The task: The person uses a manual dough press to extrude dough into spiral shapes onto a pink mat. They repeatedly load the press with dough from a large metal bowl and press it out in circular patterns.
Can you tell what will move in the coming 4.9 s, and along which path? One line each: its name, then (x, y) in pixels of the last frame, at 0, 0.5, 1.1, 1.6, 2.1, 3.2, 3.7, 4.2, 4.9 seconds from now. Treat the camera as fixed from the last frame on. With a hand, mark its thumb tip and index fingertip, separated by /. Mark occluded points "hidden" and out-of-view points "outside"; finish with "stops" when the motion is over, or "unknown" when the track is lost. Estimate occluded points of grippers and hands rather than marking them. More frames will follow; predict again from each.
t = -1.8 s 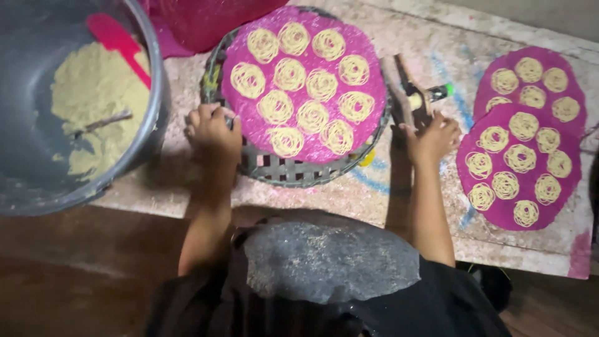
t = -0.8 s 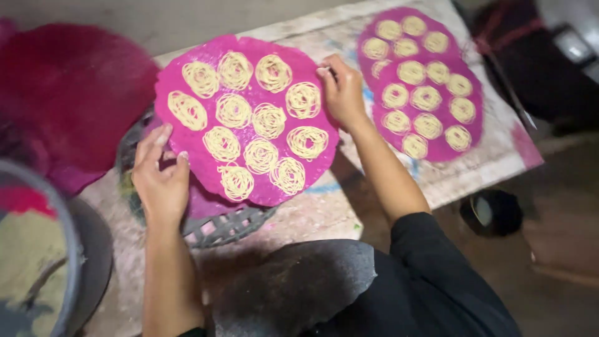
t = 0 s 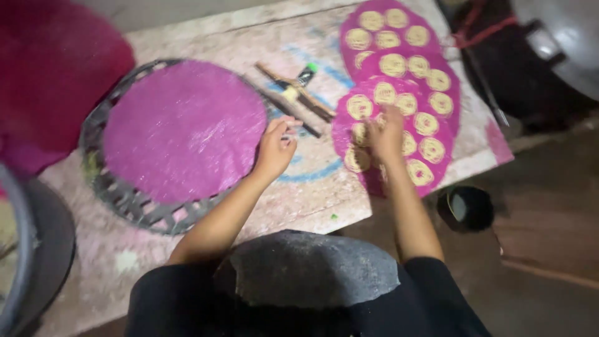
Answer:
pink mat full of dough spirals: (391, 137) (344, 172) stops
wooden dough press: (291, 95) (301, 81) (182, 166) (157, 162) (167, 149) (139, 157) (111, 154) (106, 136) (131, 103)
left hand: (294, 142)/(299, 126) (161, 192)/(155, 178) (35, 168)/(66, 161) (9, 172)/(46, 170) (51, 152)/(76, 134) outside/(20, 175) outside unknown
right hand: (368, 123)/(383, 107) (302, 118)/(311, 98) (217, 163)/(242, 180) (190, 165)/(225, 174) (187, 158)/(205, 163) (170, 153)/(201, 162) (138, 153)/(165, 152) (129, 138)/(158, 143) (149, 115)/(170, 123)

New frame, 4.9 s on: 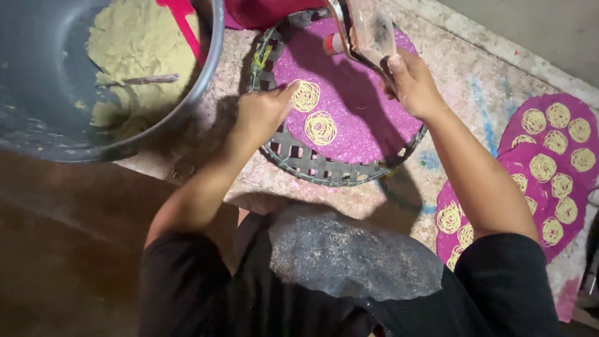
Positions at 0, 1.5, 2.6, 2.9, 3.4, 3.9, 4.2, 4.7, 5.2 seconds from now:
wooden dough press: (367, 34) outside outside outside outside (51, 193) outside outside outside
thin dough scraping stick: (142, 81) hidden hidden hidden (173, 178) (130, 183) (102, 198) (91, 173) (147, 134)
left hand: (288, 101)/(298, 76) (51, 217)/(22, 192) (31, 213)/outside (49, 203)/outside outside (89, 208)/(48, 169) (48, 196)/outside outside (29, 170)/outside
right hand: (389, 57)/(380, 72) (207, 176)/(202, 150) (201, 195)/(180, 181) (203, 191)/(185, 181) (220, 202)/(196, 183) (176, 202)/(129, 194) (199, 238)/(141, 216) (183, 221)/(137, 202) (188, 175)/(169, 148)

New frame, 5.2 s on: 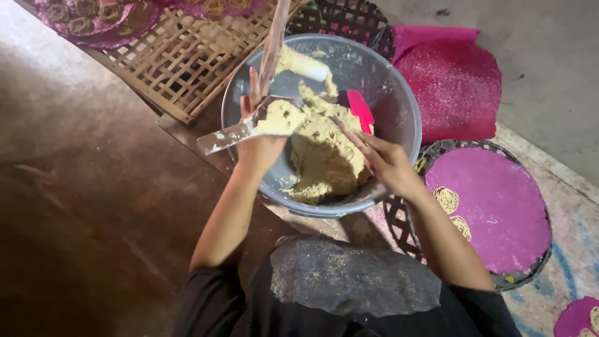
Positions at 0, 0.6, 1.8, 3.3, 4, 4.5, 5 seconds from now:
wooden dough press: (270, 110) (302, 119) (285, 94) (317, 136) (299, 133) (299, 119) (293, 107)
thin dough scraping stick: (342, 126) (338, 126) (325, 143) (358, 150) (330, 143) (320, 119) (329, 132)
left hand: (292, 119)/(284, 99) (302, 131)/(303, 93) (298, 105)/(285, 69) (317, 141)/(319, 108) (311, 149)/(315, 122) (312, 122)/(296, 91) (302, 122)/(293, 96)
right hand: (363, 151)/(355, 134) (366, 134)/(356, 126) (351, 168)/(347, 145) (385, 154)/(377, 149) (380, 155)/(362, 139) (364, 158)/(353, 132) (355, 158)/(350, 140)

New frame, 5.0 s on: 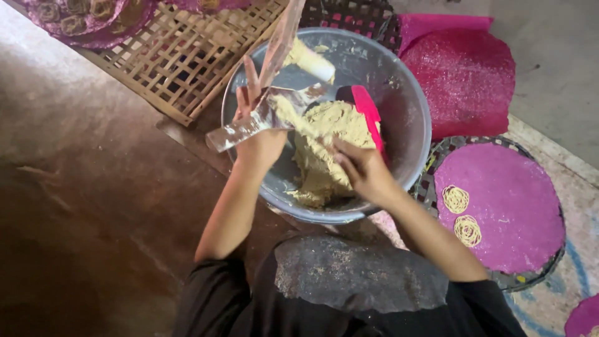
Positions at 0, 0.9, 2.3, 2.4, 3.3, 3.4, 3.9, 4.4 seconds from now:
wooden dough press: (273, 101) (408, 222) (481, 197) (469, 199) (448, 190) (454, 189) (461, 183) (465, 178)
thin dough scraping stick: (309, 129) (277, 138) stops
round pink mat: (499, 208) (499, 208) (429, 170) (444, 170) stops
dark round woven tray: (491, 213) (491, 213) (414, 174) (424, 173) stops
left hand: (283, 117)/(272, 89) (382, 230)/(386, 206) (354, 137)/(357, 119) (374, 128)/(380, 115) (386, 125)/(403, 124) (391, 123)/(408, 124) (398, 115)/(411, 120) (403, 162)/(415, 171)
right hand: (337, 156)/(333, 137) (449, 249)/(458, 201) (484, 255)/(475, 217) (499, 250)/(450, 227) (486, 220)/(463, 249) (492, 218)/(468, 242) (491, 210)/(475, 239) (500, 206)/(472, 220)

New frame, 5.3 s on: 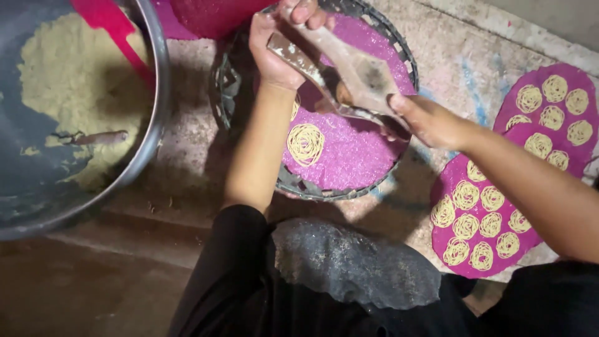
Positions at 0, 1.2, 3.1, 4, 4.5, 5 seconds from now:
wooden dough press: (360, 82) (365, 53) outside (386, 50) (383, 42) (394, 29)
left hand: (261, 14)/(285, 14) (305, 46)/(317, 50) unknown
right hand: (397, 99)/(381, 128) (398, 75)/(387, 96) (405, 8)/(395, 38) (417, 61)/(408, 95) (414, 59)/(413, 77) (424, 47)/(425, 70)

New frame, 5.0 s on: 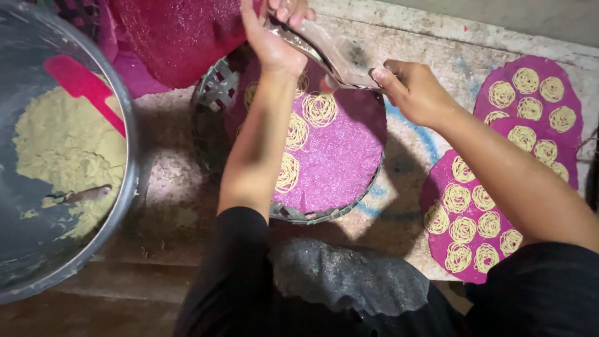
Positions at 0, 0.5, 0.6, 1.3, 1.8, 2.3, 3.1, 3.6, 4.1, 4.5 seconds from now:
wooden dough press: (346, 60) (358, 44) (365, 42) (327, 280) (231, 248) (210, 192) (164, 218) (16, 282) (33, 266) (30, 256)
left hand: outside/(277, 5) (305, 95)/(307, 67) (302, 106)/(310, 79) (311, 252)/(318, 248) (270, 253)/(280, 237) (226, 230)/(234, 217) (196, 248)/(197, 225) (91, 282)/(85, 263) (79, 269)/(59, 258) (69, 242)/(6, 241)
right hand: (378, 71)/(387, 91) (387, 64)/(391, 85) (394, 64)/(395, 86) (366, 304)/(367, 240) (359, 238)/(370, 218) (336, 87)/(316, 83) (359, 53)/(351, 32) (217, 112)/(178, 66) (182, 185)/(168, 168) (124, 182)/(112, 178)

